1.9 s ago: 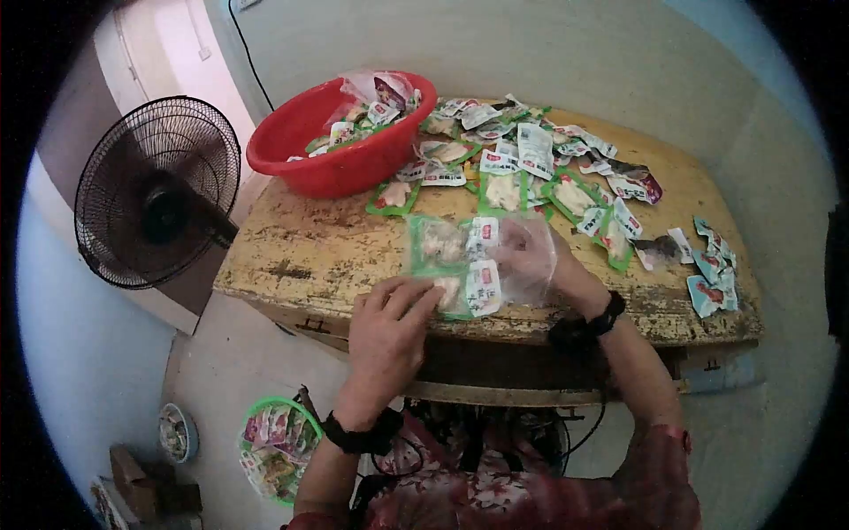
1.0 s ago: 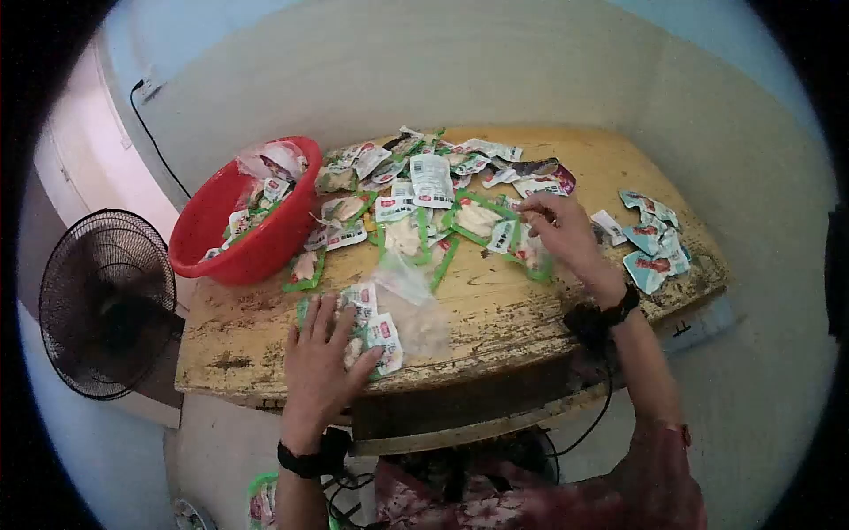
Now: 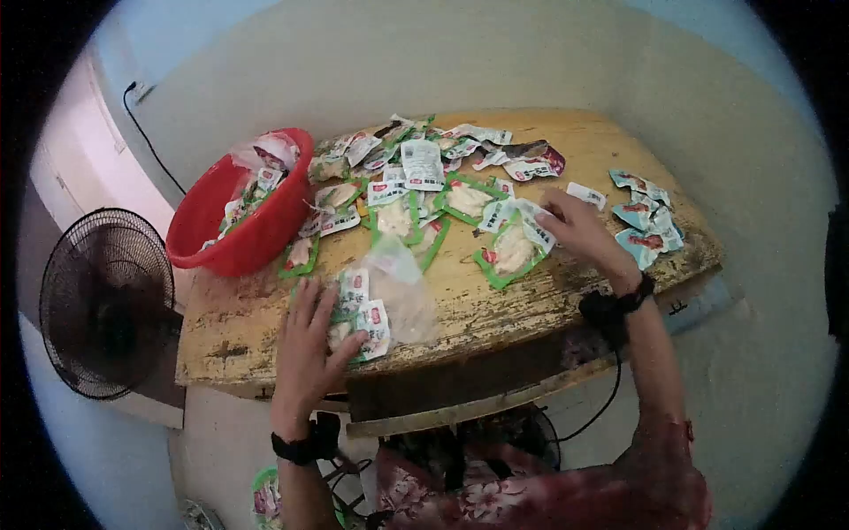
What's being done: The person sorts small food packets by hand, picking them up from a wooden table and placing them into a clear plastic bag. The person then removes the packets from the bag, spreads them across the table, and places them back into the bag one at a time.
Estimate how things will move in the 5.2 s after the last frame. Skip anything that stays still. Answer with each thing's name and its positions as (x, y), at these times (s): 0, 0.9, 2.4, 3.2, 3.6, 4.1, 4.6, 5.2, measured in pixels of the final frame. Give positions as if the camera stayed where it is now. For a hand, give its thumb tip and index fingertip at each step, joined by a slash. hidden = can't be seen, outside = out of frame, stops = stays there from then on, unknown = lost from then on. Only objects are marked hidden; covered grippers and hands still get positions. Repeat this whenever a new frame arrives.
clear plastic zip bag: (378, 305) (359, 307) (303, 349) (357, 327) (362, 321) (356, 325) (343, 324) (329, 331)
green and white food packet: (342, 289) (325, 296) hidden (332, 300) (336, 295) (330, 297) hidden hidden
green and white food packet: (350, 334) (324, 343) hidden hidden hidden hidden hidden hidden
green and white food packet: (515, 248) (491, 285) (326, 341) (324, 337) (327, 334) (326, 335) (321, 335) (318, 338)
left hand: (358, 336)/(331, 290) (414, 321)/(405, 319) (396, 350)/(383, 335) (377, 339)/(371, 337) (379, 339)/(372, 336) (382, 340)/(377, 338) (381, 341)/(373, 338) (376, 344)/(371, 341)
right hand: (539, 217)/(545, 215) (541, 283)/(531, 246) (388, 337)/(377, 327) (493, 235)/(487, 235) (516, 185)/(516, 188) (448, 168)/(442, 159) (369, 226)/(366, 196) (370, 222)/(373, 205)

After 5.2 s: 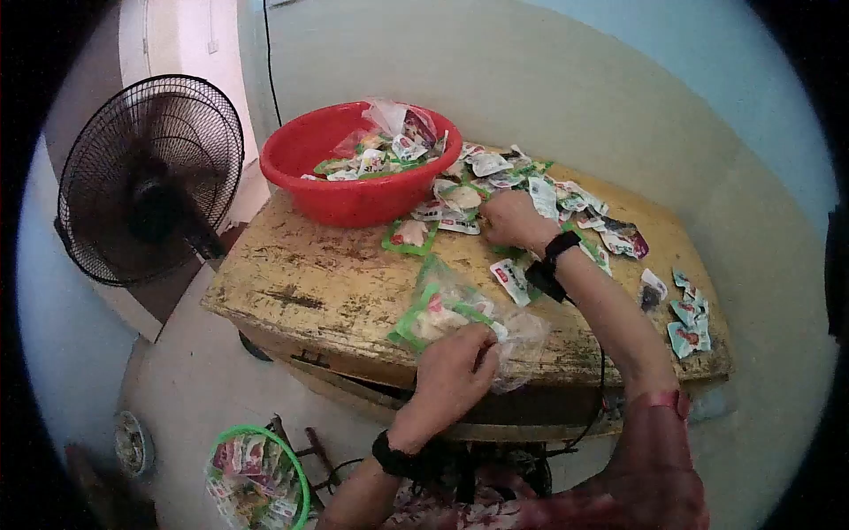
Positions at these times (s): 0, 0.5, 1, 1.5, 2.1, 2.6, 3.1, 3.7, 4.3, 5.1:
clear plastic zip bag: (467, 322) (468, 323) (471, 321) (489, 323) (529, 326) (529, 326) (528, 331) (534, 328) (514, 321) (510, 327)
green and white food packet: hidden hidden hidden (473, 291) (496, 296) (517, 300) (517, 300) hidden hidden hidden
green and white food packet: (442, 325) (445, 324) (446, 324) (450, 323) (503, 330) (503, 330) (503, 330) (497, 339) (517, 347) (481, 338)
yellow and white food packet: hidden (503, 210) (520, 177) (569, 266) (580, 330) (607, 400) (578, 362) (505, 313) (486, 298) (495, 298)
left hand: (498, 349)/(489, 345) (499, 349)/(491, 344) (502, 348)/(492, 343) (500, 347)/(492, 343) (570, 376)/(567, 341) (578, 409)/(581, 382) (532, 368)/(537, 356) (563, 368)/(571, 354) (503, 347)/(502, 322) (476, 316)/(492, 263)
right hand: (487, 234)/(495, 220) (497, 234)/(507, 218) (538, 179)/(545, 166) (596, 283)/(595, 257) (581, 369)/(583, 341) (622, 397)/(630, 347) (605, 369)/(595, 358) (542, 338)/(526, 310) (514, 305)/(508, 274) (586, 368)/(576, 361)

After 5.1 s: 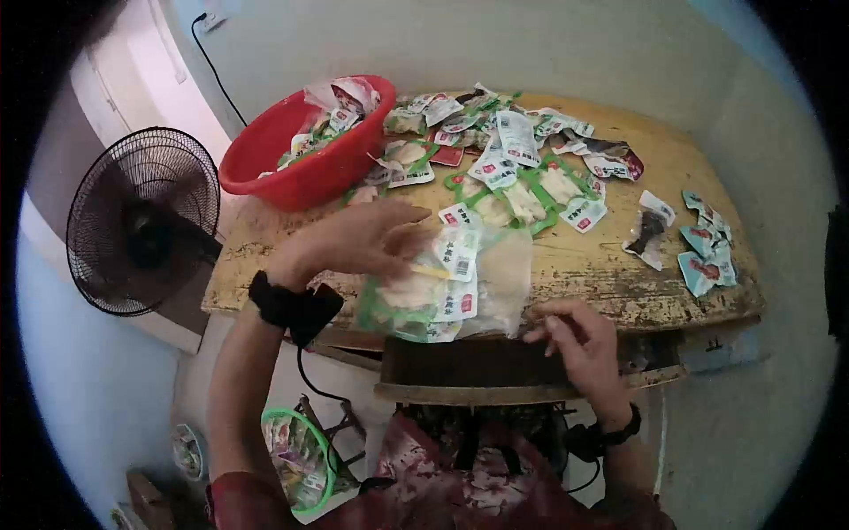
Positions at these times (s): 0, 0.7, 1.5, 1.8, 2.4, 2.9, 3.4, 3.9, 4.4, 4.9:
clear plastic zip bag: (448, 281) (399, 257) (345, 280) (343, 249) (351, 229) (346, 211) (352, 199) (367, 206) (338, 158) (319, 162)
green and white food packet: (422, 297) (407, 300) (403, 325) (394, 269) (394, 256) (393, 251) (405, 237) (418, 248) (399, 202) (387, 219)
yellow and white food packet: (431, 252) (351, 267) (320, 325) (314, 283) (333, 264) (324, 264) (340, 252) (355, 252) (325, 218) (310, 235)
left hand: (408, 275)/(425, 215) (365, 293)/(344, 271) (355, 358)/(343, 336) (345, 304)/(338, 273) (287, 201)/(295, 189) (251, 179)/(269, 171) (253, 175)/(273, 163) (367, 251)/(347, 213) (331, 221)/(327, 232) (322, 245)/(332, 220)
right hand: (549, 321)/(537, 313) (477, 335)/(489, 287) (409, 367)/(401, 313) (411, 304)/(393, 252) (410, 165)/(402, 166) (431, 113)/(422, 121) (430, 101)/(422, 101) (426, 115)/(425, 116) (382, 185)/(397, 150) (383, 203)/(362, 166)

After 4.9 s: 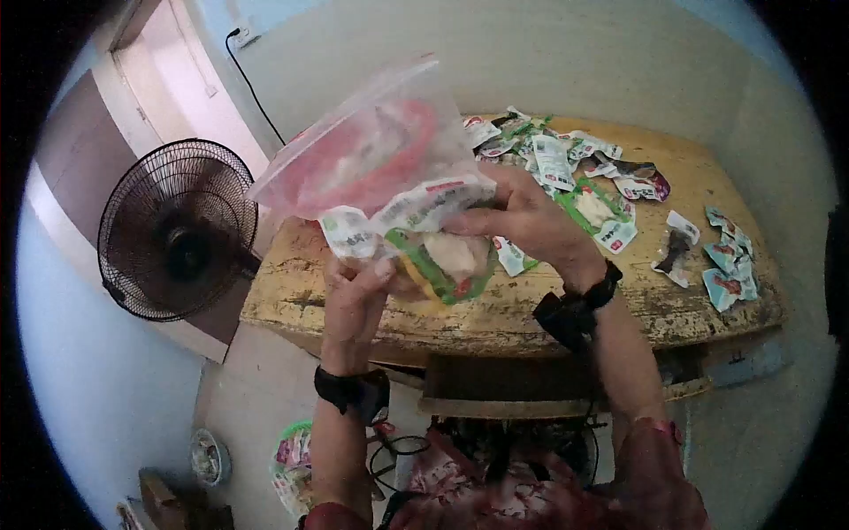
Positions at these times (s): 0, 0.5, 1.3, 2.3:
clear plastic zip bag: (385, 185) (427, 261) (425, 228) (430, 231)
green and white food packet: (446, 241) (467, 280) (469, 266) (470, 267)
yellow and white food packet: (374, 254) (414, 303) (404, 276) (409, 274)
left hand: (384, 264)/(391, 240) (381, 253)/(386, 239) (330, 189)/(350, 180) (350, 188)/(361, 179)
right hand: (449, 227)/(426, 191) (460, 225)/(455, 222) (489, 140)/(472, 146) (483, 144)/(471, 148)

